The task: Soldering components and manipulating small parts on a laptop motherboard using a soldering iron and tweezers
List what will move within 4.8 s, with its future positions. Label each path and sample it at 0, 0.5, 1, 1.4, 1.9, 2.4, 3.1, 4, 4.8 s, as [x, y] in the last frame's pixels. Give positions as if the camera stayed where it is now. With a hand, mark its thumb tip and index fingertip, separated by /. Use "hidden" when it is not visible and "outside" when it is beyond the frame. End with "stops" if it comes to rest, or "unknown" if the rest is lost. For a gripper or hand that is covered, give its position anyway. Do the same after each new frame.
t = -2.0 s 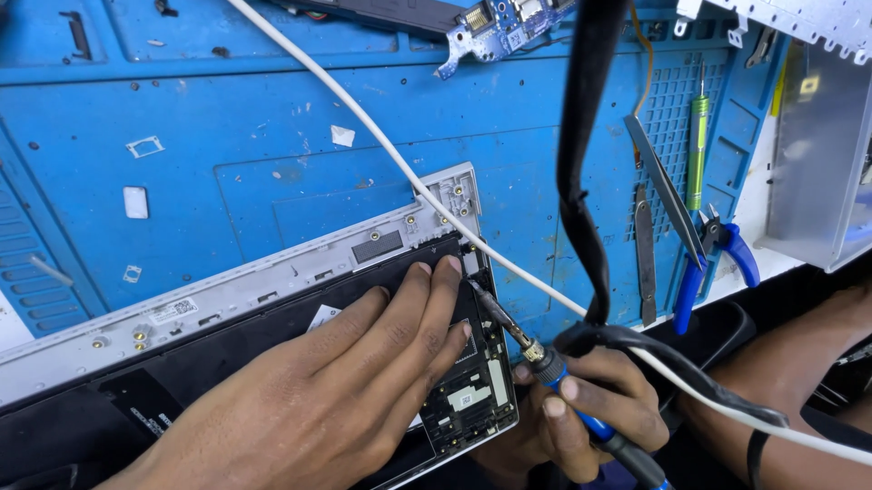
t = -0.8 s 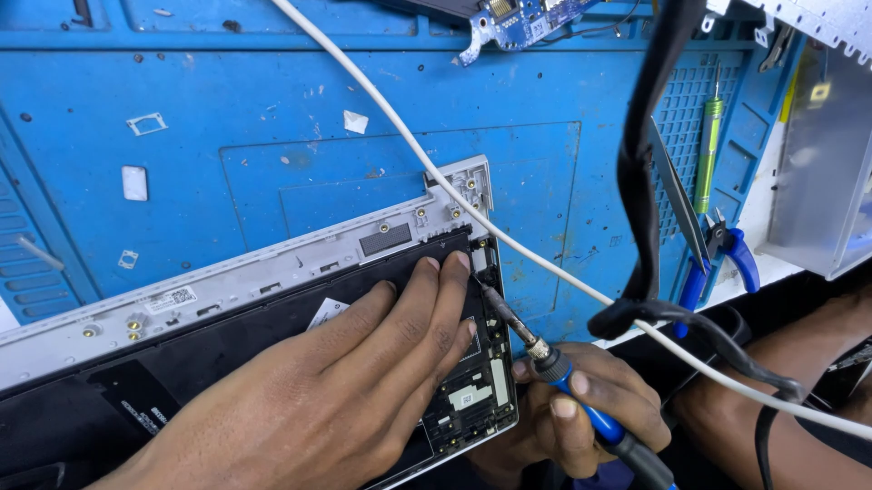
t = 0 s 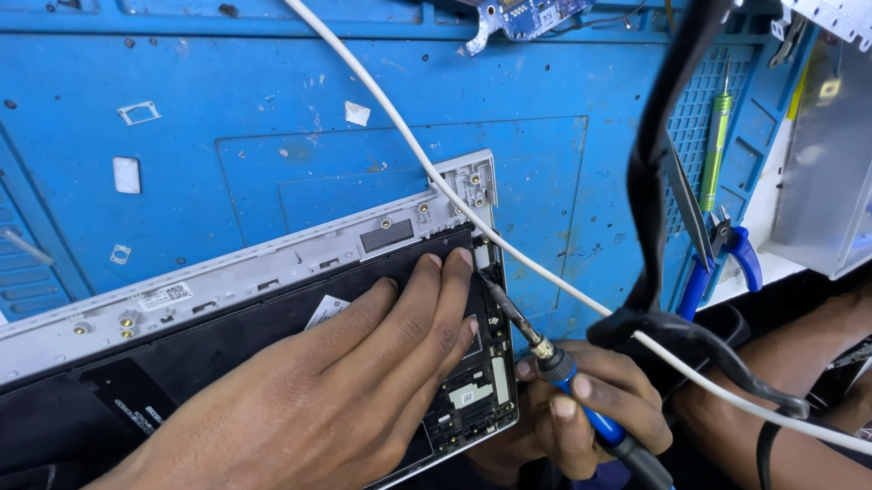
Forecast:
blue and black soldering iron: [595, 415] [596, 409] [600, 409] [595, 408] [592, 410] [590, 412] [606, 415] [678, 423] [669, 409]
left hand: [419, 422]/[471, 323] [430, 424]/[465, 312] [423, 421]/[478, 326] [433, 412]/[472, 306] [446, 403]/[480, 282] [450, 394]/[478, 279] [441, 411]/[472, 295] [398, 418]/[488, 335] [415, 436]/[472, 330]
right hand: [571, 395]/[578, 385] [582, 398]/[590, 388] [588, 390]/[590, 377] [580, 393]/[591, 382] [582, 397]/[594, 387] [573, 397]/[581, 384] [587, 403]/[598, 389] [668, 411]/[667, 389] [660, 390]/[621, 381]

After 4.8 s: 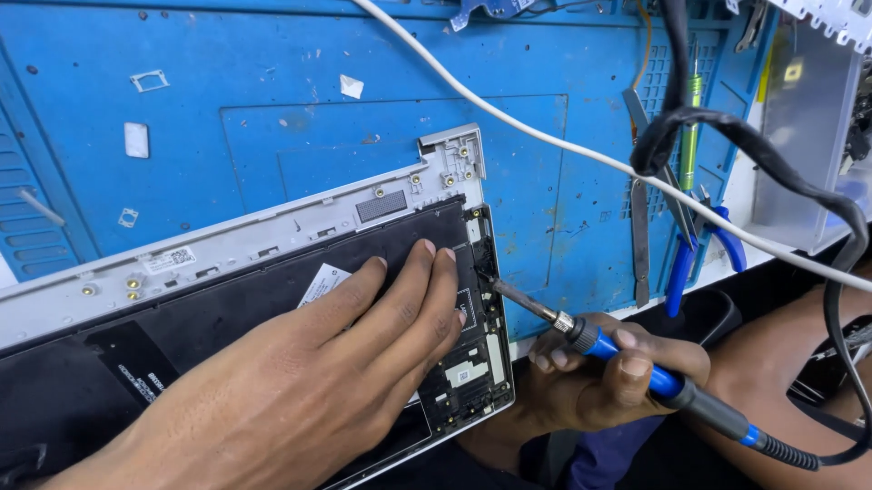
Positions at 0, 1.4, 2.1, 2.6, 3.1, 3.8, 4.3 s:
blue and black soldering iron: [644, 373] [625, 393] [622, 393] [622, 390] [628, 390] [657, 384] [667, 389]
left hand: [408, 405]/[459, 304] [405, 409]/[447, 301] [409, 418]/[443, 300] [414, 416]/[447, 295] [410, 416]/[445, 297] [397, 349]/[427, 280] [417, 356]/[434, 285]
right hand: [635, 354]/[602, 353] [622, 383]/[623, 363] [618, 384]/[617, 363] [623, 383]/[624, 362] [627, 383]/[620, 361] [659, 379]/[666, 355] [669, 380]/[654, 367]

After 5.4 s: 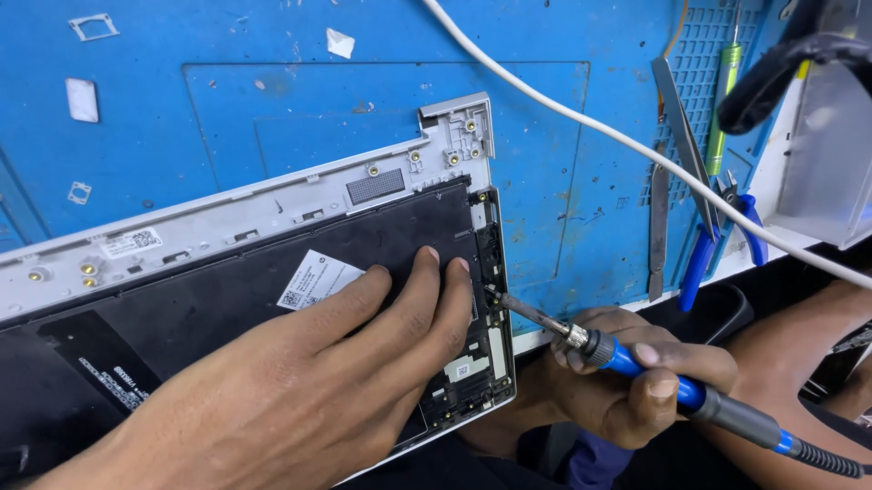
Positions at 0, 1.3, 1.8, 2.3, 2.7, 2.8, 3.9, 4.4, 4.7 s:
blue and black soldering iron: [662, 381] [654, 381] [651, 381] [650, 380] [650, 380] [649, 377] [691, 386] [693, 388] [687, 377]
silver laptop top case with black keyboard backing: [198, 331] [184, 329] [183, 328] [182, 327] [182, 326] [179, 324] [199, 346] [177, 346] [174, 354]
left hand: [416, 406]/[439, 309] [413, 404]/[443, 308] [416, 404]/[439, 305] [413, 404]/[425, 307] [416, 405]/[434, 304] [419, 407]/[448, 297] [406, 396]/[473, 326] [400, 409]/[446, 336] [406, 450]/[462, 348]
right hand: [658, 369]/[648, 351] [652, 375]/[637, 357] [650, 375]/[635, 355] [649, 375]/[634, 355] [646, 375]/[632, 355] [647, 368]/[629, 350] [689, 374]/[671, 361] [699, 377]/[675, 360] [690, 367]/[669, 352]

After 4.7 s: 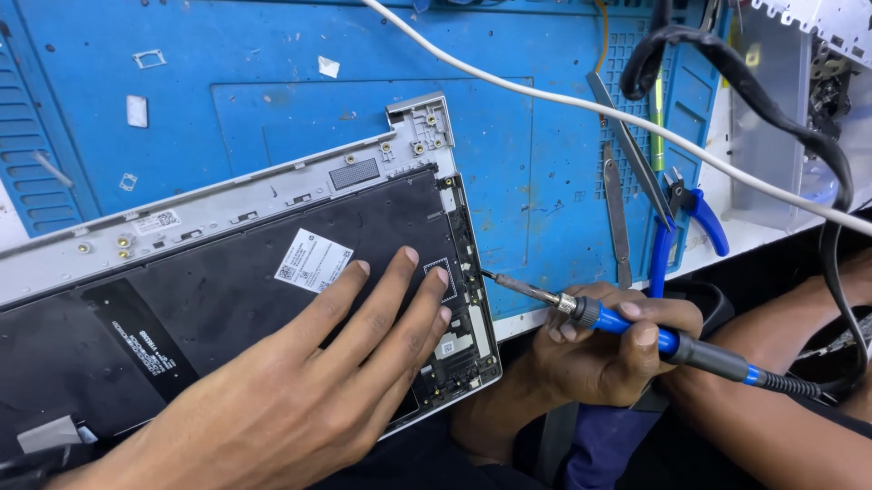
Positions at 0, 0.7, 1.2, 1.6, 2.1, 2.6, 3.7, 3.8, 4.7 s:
blue and black soldering iron: [644, 333] [635, 341] [636, 340] [632, 341] [633, 345] [651, 365] [552, 297] [568, 307] hidden
silver laptop top case with black keyboard backing: [200, 309] [125, 383] [116, 350] [177, 293] [205, 271] [197, 272] [178, 298] [175, 301] [245, 292]
left hand: [397, 406]/[444, 312] [287, 408]/[317, 232] [288, 389]/[327, 210] [385, 416]/[454, 285] [403, 387]/[464, 266] [410, 352]/[458, 260] [362, 327]/[418, 280] [376, 337]/[427, 277] [411, 331]/[443, 282]
right hand: [644, 322]/[630, 315] [632, 332]/[618, 321] [631, 331]/[614, 319] [630, 327]/[621, 323] [635, 331]/[620, 325] [663, 358]/[652, 351] [505, 304]/[539, 313] [525, 332]/[553, 329] unknown

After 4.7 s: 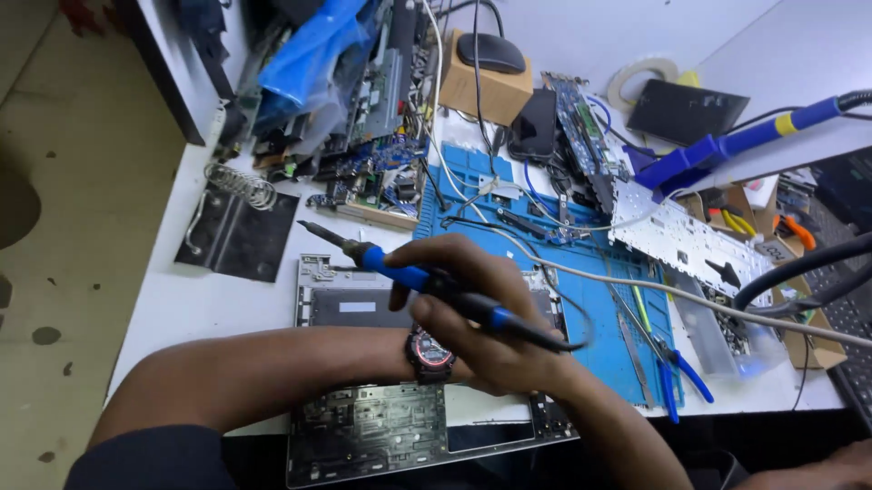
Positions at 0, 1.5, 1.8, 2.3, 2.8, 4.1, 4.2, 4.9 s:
blue and black soldering iron: [429, 282] [320, 233] [320, 233] hidden hidden hidden hidden hidden
metal tweezers: [636, 324] [636, 324] [636, 324] [614, 318] [626, 352] [616, 412] stops
silver laptop top case with black keyboard backing: [429, 361] [407, 372] [403, 375] [404, 360] stops
left hand: [528, 391]/[545, 369] [491, 374]/[521, 357] [536, 392]/[541, 377] [525, 401]/[553, 366] [526, 399]/[551, 363] [535, 385]/[536, 360] [537, 379]/[535, 360] [533, 378]/[534, 363]
right hand: [420, 306]/[396, 262] [351, 341]/[340, 305] [494, 408]/[491, 395] [620, 325]/[624, 318] [622, 338]/[610, 331] [574, 374]/[566, 359] [570, 371]/[566, 360] [561, 365]/[560, 356]

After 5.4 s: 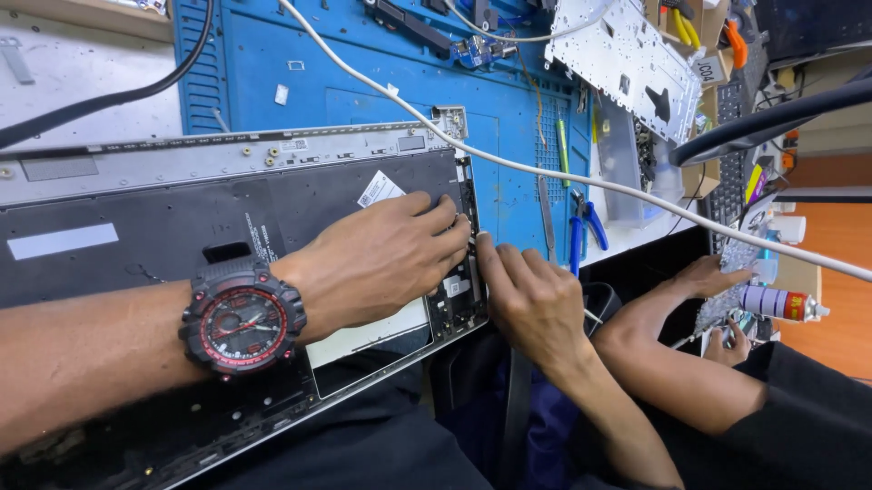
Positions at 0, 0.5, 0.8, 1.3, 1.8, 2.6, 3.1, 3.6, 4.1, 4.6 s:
metal tweezers: [542, 282] [586, 261] [610, 240] [590, 218] [575, 208] [560, 192] [555, 191] [551, 191] [572, 199] [568, 210]
silver laptop top case with black keyboard backing: [245, 278] [246, 276] [289, 253] [315, 234] [324, 224] [302, 229] [302, 226] [303, 224] [323, 223] [315, 225]
left hand: [437, 271]/[443, 249] [427, 273]/[463, 225] [436, 265]/[462, 219] [431, 262]/[459, 219] [442, 251]/[459, 214] [424, 262]/[473, 238] [422, 264]/[474, 238] [426, 264]/[472, 239] [428, 257]/[460, 211] [422, 268]/[455, 210]
right hand: [495, 253]/[485, 238] [588, 247]/[589, 252] [648, 226]/[631, 224] [583, 223]/[604, 205] [575, 206]/[586, 195] [559, 193]/[565, 179] [552, 189]/[561, 180] [550, 189]/[558, 179] [572, 199]/[582, 188] [565, 208]/[573, 198]

